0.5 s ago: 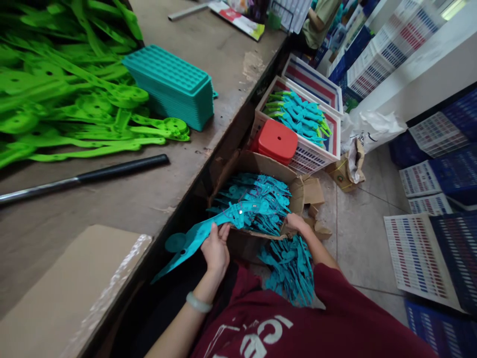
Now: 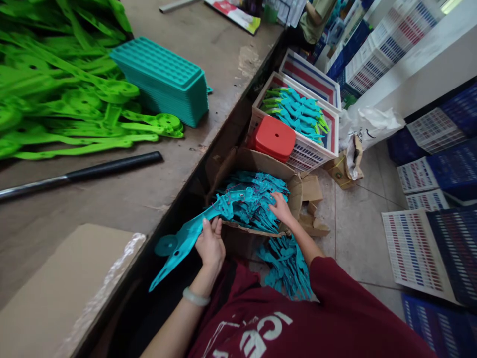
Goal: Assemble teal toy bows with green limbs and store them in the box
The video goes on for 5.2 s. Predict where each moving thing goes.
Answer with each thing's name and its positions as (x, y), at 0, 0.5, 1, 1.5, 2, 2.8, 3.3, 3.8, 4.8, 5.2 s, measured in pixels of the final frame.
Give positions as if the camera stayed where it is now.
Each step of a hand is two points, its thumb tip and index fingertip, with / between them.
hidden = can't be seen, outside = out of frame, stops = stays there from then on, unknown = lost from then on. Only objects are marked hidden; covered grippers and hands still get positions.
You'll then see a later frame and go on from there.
teal toy bow body: (225, 206) (225, 207) (254, 229) (271, 209) (313, 161) (195, 257) (214, 184) outside hidden hidden
left hand: (203, 216)/(208, 218) (202, 216)/(208, 218) (225, 228)/(230, 231) (234, 236)/(243, 234) (251, 239)/(257, 241) (191, 236)/(191, 230) unknown
right hand: (266, 203)/(268, 196) (260, 195)/(262, 190) (287, 227)/(283, 222) (288, 231)/(284, 232) (328, 205)/(317, 199) (239, 274)/(234, 268) (230, 239)/(245, 212) outside unknown

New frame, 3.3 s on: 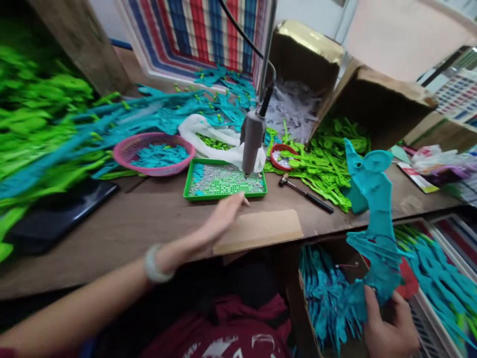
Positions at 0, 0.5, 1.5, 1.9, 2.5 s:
teal toy bow body: (381, 253) (276, 262) (195, 228) (205, 228) (240, 250)
left hand: (247, 194)/(250, 206) (220, 200)/(236, 221) (205, 246)/(215, 250) (184, 263)/(178, 231) (177, 259)/(205, 240)
right hand: (367, 287)/(377, 285) (316, 269)/(303, 248) (208, 220)/(202, 222) (201, 249)/(185, 249) (237, 201)/(232, 194)

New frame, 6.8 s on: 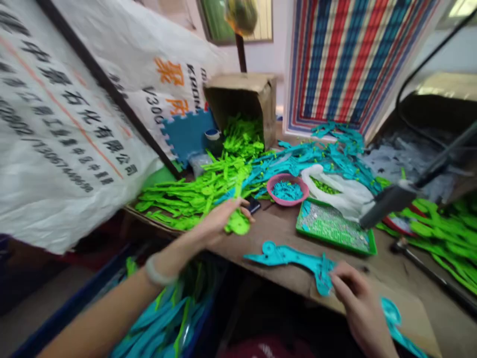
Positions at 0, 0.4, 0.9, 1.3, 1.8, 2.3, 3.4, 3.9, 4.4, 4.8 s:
green toy bow limb: (238, 197) (302, 273) (318, 270) (312, 263) (307, 249) (321, 281) (327, 271) (324, 275) (326, 281) (321, 278)
left hand: (239, 197)/(244, 205) (310, 306)/(314, 280) (316, 298)/(321, 274) (308, 275)/(313, 283) (305, 263)/(307, 265) (329, 278)/(327, 277) (322, 281)/(325, 287) (321, 285)/(324, 295) (325, 290)/(322, 312) (321, 290)/(321, 309)
right hand: (321, 276)/(324, 288) (314, 281)/(318, 287) (319, 283)/(323, 292) (313, 280)/(314, 286) (329, 267)/(326, 273) (337, 260)/(329, 267) (337, 276)/(329, 272) (334, 278)/(328, 277) (333, 282)/(331, 283) (328, 277)/(336, 271)

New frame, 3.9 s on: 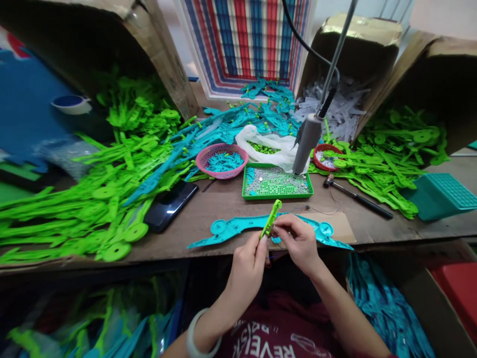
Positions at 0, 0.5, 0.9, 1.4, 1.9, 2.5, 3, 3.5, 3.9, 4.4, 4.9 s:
teal toy bow body: (274, 225) (274, 225) (274, 225) (270, 226) (291, 221) (298, 223) (305, 229) (308, 232) (308, 227) (306, 228) (304, 233)
green toy bow limb: (267, 230) (270, 233) (266, 233) (164, 211) (208, 219) (219, 218) (220, 230) (220, 230) (225, 228) (224, 228) (229, 219)
left hand: (266, 239)/(272, 246) (270, 242)/(272, 260) (266, 243)/(270, 258) (185, 211)/(195, 215) (217, 217)/(226, 228) (230, 217)/(227, 228) (227, 245)/(235, 242) (234, 239)/(234, 245) (242, 247)/(249, 241) (249, 246)/(249, 242) (248, 239)/(250, 236)
right hand: (274, 228)/(270, 230) (275, 232)/(274, 233) (269, 229)/(278, 222) (220, 217)/(220, 205) (262, 237)/(254, 218) (248, 233)/(242, 231) (242, 246)/(238, 251) (254, 242)/(250, 249) (255, 237)/(250, 243) (251, 239)/(250, 246) (265, 234)/(260, 239)

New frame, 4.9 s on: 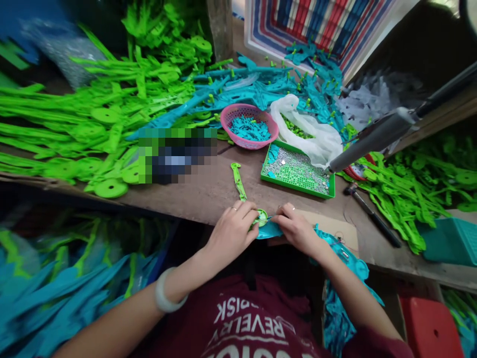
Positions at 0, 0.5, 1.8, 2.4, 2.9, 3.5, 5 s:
teal toy bow body: (313, 234) (317, 236) (317, 233) (318, 239) (319, 233) (318, 220) (317, 222)
green toy bow limb: (242, 194) (243, 197) (243, 197) (243, 195) (245, 192) (251, 190) (252, 188)
left hand: (256, 221)/(260, 220) (258, 224)/(267, 223) (269, 225)/(266, 225) (269, 230)/(275, 232) (270, 218)/(277, 219) (275, 223)/(276, 225) (285, 224)/(280, 229)
right hand: (275, 222)/(268, 225) (279, 213)/(271, 219) (283, 225)/(277, 228) (288, 225)/(278, 227) (288, 213)/(280, 216) (282, 216)/(279, 220) (294, 215)/(291, 220)

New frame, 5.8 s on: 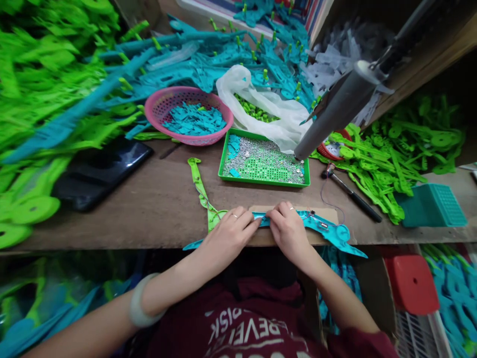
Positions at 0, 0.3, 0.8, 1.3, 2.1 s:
right hand: (271, 216)/(265, 221) (272, 216)/(266, 222) (274, 217)/(263, 221) (273, 218)/(261, 220) (309, 219)/(303, 215)

